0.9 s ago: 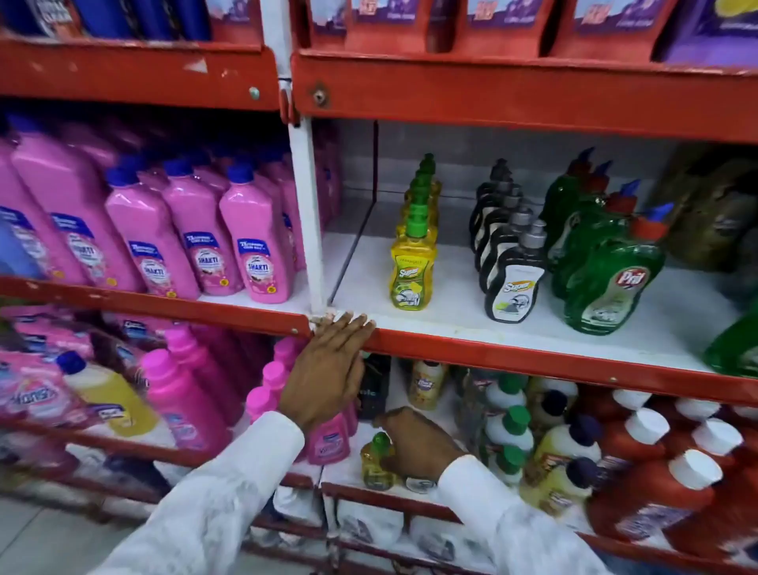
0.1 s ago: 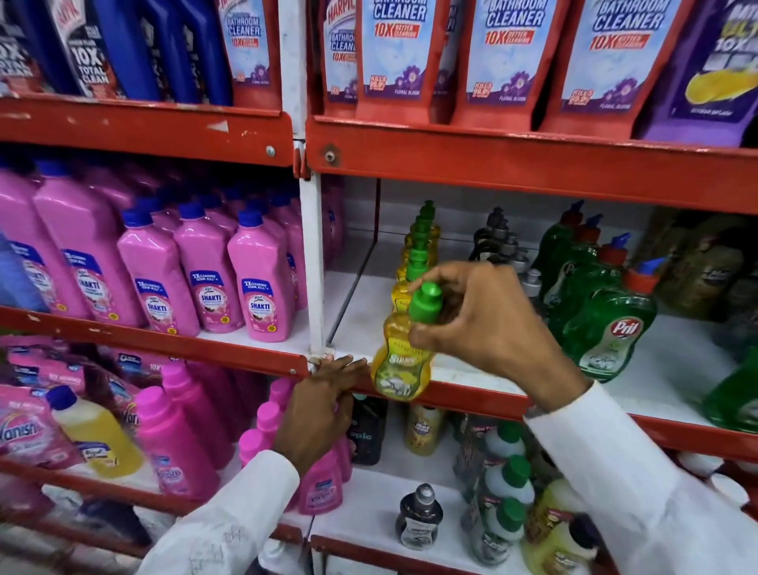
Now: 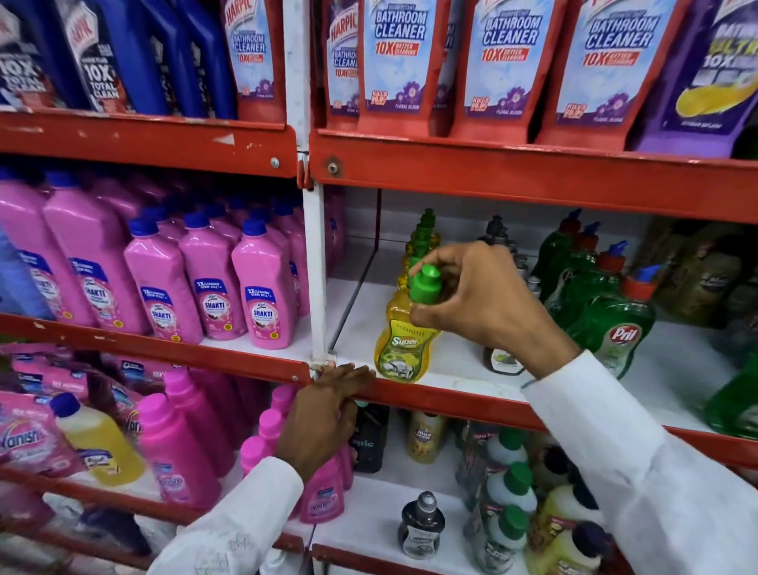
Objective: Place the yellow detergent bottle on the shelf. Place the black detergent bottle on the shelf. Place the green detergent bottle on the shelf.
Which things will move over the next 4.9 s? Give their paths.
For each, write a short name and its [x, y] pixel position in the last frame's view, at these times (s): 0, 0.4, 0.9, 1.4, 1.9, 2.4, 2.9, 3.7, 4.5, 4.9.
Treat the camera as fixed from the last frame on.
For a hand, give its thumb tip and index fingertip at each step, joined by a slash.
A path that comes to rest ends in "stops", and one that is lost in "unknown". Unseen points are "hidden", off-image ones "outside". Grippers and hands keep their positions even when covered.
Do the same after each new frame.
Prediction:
black detergent bottle with grey cap: [422, 528] [422, 528] [422, 528] [429, 526] [489, 490] [546, 351] [528, 353] stops
green Pril detergent bottle: [738, 401] [738, 401] [738, 401] [738, 401] [738, 401] [738, 401] [738, 401] outside [666, 359] [648, 360]
left hand: [346, 405]/[373, 374] [352, 405]/[374, 370] [412, 429]/[434, 391] [416, 423]/[448, 389] [417, 423]/[449, 389] [431, 424]/[453, 388] [491, 431]/[497, 394] [569, 449]/[570, 409] [580, 444]/[582, 403] [602, 401]/[591, 364]
right hand: [410, 318]/[413, 281] [403, 323]/[411, 295] [464, 365]/[468, 339] [428, 511]/[420, 485] [495, 484]/[489, 453] [544, 332]/[541, 301] [537, 336]/[536, 295] [741, 386]/outside [600, 364]/[660, 358] [635, 404]/[638, 369]

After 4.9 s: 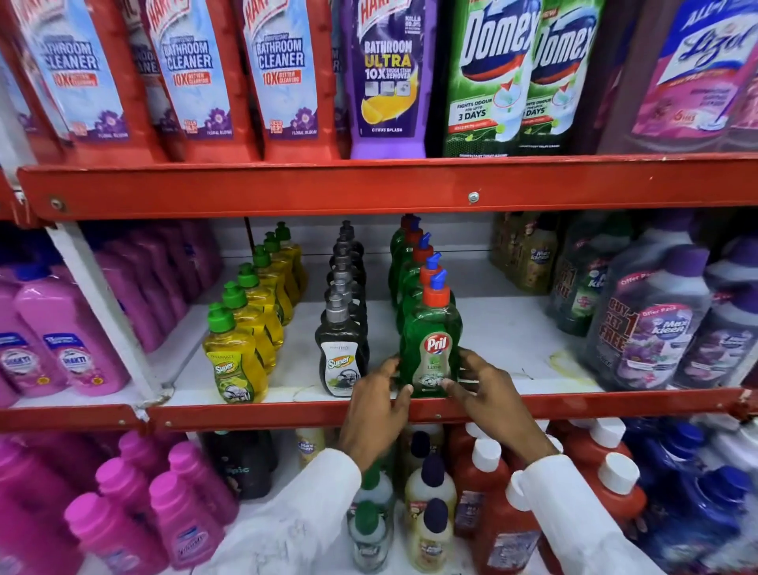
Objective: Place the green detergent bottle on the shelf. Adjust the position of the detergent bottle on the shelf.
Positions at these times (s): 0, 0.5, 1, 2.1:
left hand: [413, 385]/[405, 352] [419, 383]/[411, 357] [307, 378]/[302, 358] [316, 388]/[313, 363]
right hand: [444, 382]/[449, 349] [451, 380]/[454, 352] [383, 389]/[378, 363] [365, 378]/[373, 356]

